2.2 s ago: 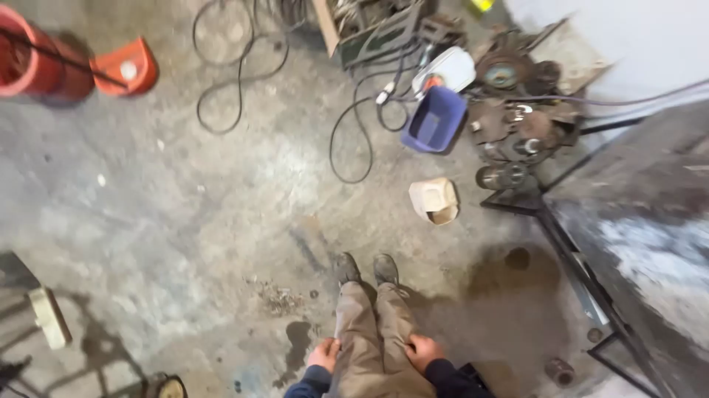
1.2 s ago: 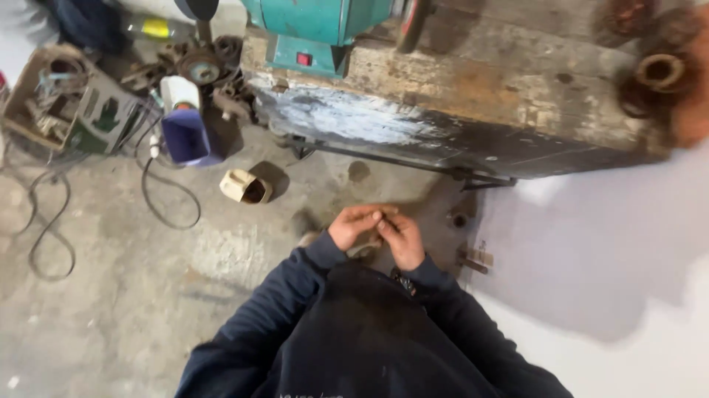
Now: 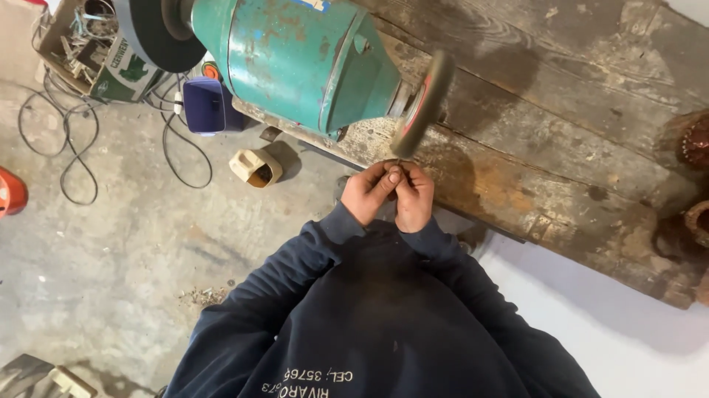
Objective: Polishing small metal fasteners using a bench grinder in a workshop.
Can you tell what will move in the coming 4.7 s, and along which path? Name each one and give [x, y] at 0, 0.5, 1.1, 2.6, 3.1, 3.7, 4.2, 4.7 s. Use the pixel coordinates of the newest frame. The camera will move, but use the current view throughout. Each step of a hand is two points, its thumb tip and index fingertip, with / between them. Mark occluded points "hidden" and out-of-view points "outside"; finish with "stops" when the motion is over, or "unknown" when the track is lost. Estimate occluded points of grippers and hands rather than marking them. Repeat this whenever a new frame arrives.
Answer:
small metal screw: [397, 161] [398, 156] [400, 149] [394, 145] [397, 151] [401, 148] [402, 149] [402, 143]
left hand: [396, 175]/[399, 171] [402, 217]/[412, 183] [398, 166]/[398, 151] [396, 161]/[394, 141] [396, 159]/[395, 135] [400, 158]/[397, 133] stops
right hand: [395, 169]/[389, 168] [396, 197]/[400, 197] [398, 161]/[392, 165] [396, 145]/[400, 146] [394, 136]/[396, 142] [396, 130]/[400, 143] [400, 129]/[403, 148] [401, 124]/[404, 142]

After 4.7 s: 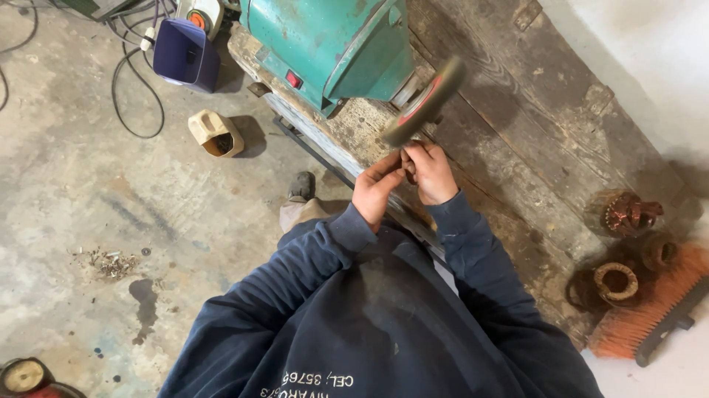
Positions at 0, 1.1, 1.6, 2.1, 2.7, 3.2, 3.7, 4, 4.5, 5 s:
small metal screw: [403, 158] [396, 153] [395, 150] [396, 150] [404, 156] [408, 160] [407, 161] [398, 165] [395, 180] [392, 181]
left hand: [400, 174]/[403, 152] [400, 167]/[400, 146] [401, 165]/[401, 145] [398, 166]/[400, 151] [401, 180]/[404, 161] [401, 187]/[403, 166] [402, 189]/[403, 167] [390, 178]/[394, 165] [381, 188]/[395, 172] [388, 186]/[390, 158]
right hand: [409, 141]/[407, 157] [404, 159]/[404, 156] [400, 151]/[399, 145] [401, 148]/[401, 143] [410, 153]/[408, 167] [416, 154]/[411, 169] [414, 153]/[412, 169] [405, 166]/[401, 181] [400, 181]/[407, 171] [405, 178]/[400, 179]

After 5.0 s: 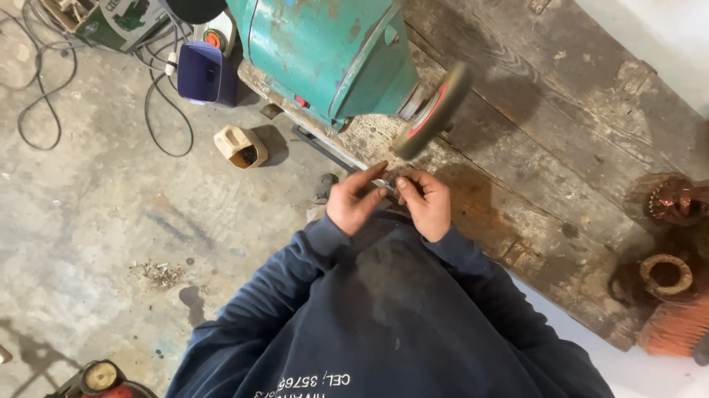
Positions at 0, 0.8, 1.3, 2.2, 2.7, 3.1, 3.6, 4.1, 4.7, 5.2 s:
small metal screw: [388, 186] [406, 167] [402, 167] [398, 174] stops
left hand: [383, 192]/[382, 163] [406, 208]/[385, 148] [398, 203]/[394, 167] [401, 193]/[401, 164] [400, 198]/[401, 164] [401, 199]/[403, 166] [398, 190]/[403, 165] stops
right hand: [401, 181]/[397, 182] [414, 165]/[407, 174] [414, 167]/[407, 173] [405, 165]/[403, 168] [402, 168]/[403, 169] [405, 168]/[406, 168] [403, 166]/[407, 165] [404, 167]/[410, 164] [411, 170]/[417, 168] [414, 175]/[406, 169]

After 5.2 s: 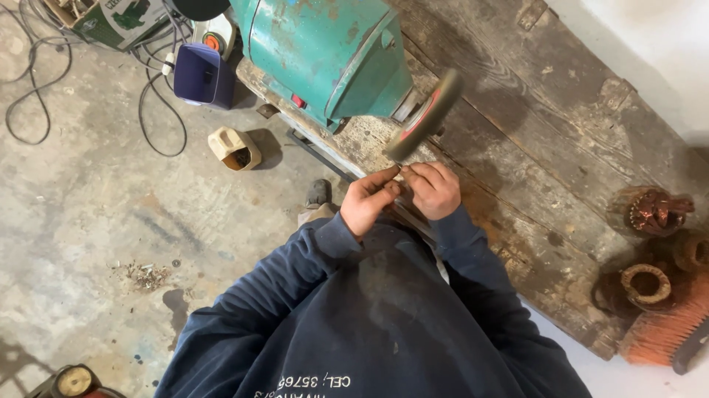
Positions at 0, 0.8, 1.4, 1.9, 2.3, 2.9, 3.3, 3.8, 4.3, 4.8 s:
small metal screw: [399, 175] [403, 177] [403, 173] [402, 172] [403, 173] [408, 164] [412, 157] [377, 173] hidden hidden
left hand: [394, 190]/[400, 170] [399, 193]/[405, 175] [398, 190]/[404, 168] [396, 193]/[402, 168] [400, 199]/[403, 169] [402, 172]/[407, 164] [409, 162]/[409, 158] [375, 181]/[375, 177] [184, 176]/[185, 177] [175, 130]/[178, 130]
right hand: [412, 176]/[405, 169] [412, 179]/[409, 174] [408, 168]/[414, 165] [408, 165]/[412, 161] [410, 164]/[410, 160] [416, 169]/[407, 181] [409, 167]/[399, 167] [381, 190]/[373, 190] [324, 239]/[328, 236] [308, 258]/[313, 259]

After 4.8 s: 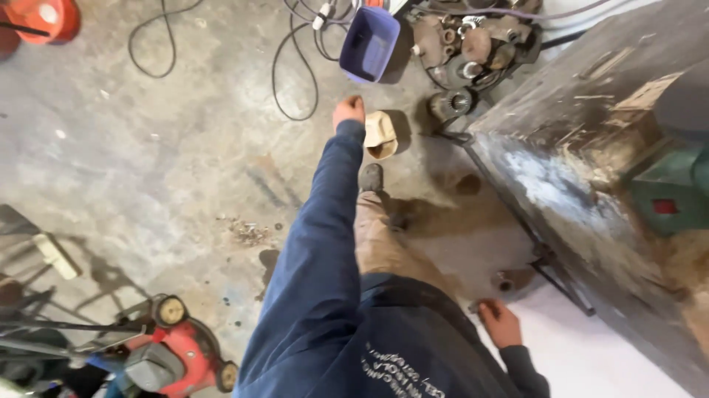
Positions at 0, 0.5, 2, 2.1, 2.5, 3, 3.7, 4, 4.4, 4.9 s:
left hand: [363, 102]/[362, 99] [357, 216]/[356, 205] unknown
right hand: [483, 303]/[483, 301] [425, 193]/[429, 192] [414, 99]/[417, 97] [414, 99]/[417, 96] [432, 95]/[434, 95] [442, 154]/[445, 155] [397, 133]/[403, 130] [330, 173]/[332, 170] [311, 165]/[313, 160] [305, 157]/[309, 154]

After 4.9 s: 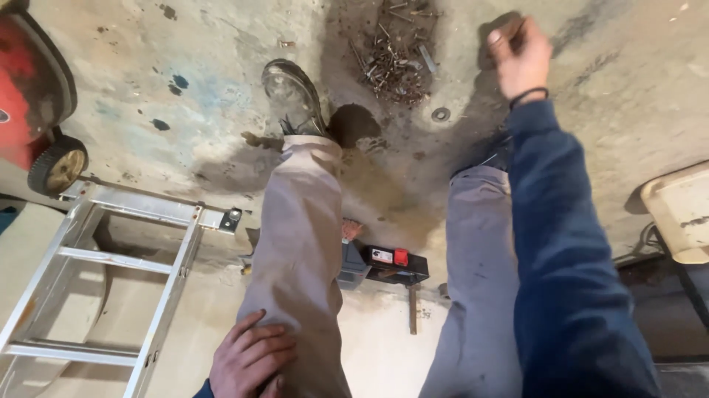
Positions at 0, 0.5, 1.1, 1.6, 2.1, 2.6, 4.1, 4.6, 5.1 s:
thin steel bolt: [422, 13] [413, 22] [420, 48] [391, 123] [384, 112] hidden hidden [363, 154] hidden
left hand: [283, 372]/[291, 352] [299, 376]/[302, 353] [297, 361]/[304, 346] [385, 123]/[392, 116] [381, 105]/[382, 95] [398, 96]/[397, 100] [392, 108]/[400, 114] [370, 139]/[379, 142] [373, 125]/[367, 150]
right hand: [493, 33]/[506, 37] [419, 51]/[432, 35] [419, 59]/[428, 54] [390, 130]/[389, 127] [409, 126]/[416, 126] [392, 116]/[403, 105] [389, 140]/[395, 137] [445, 29]/[447, 22] [411, 122]/[417, 107]

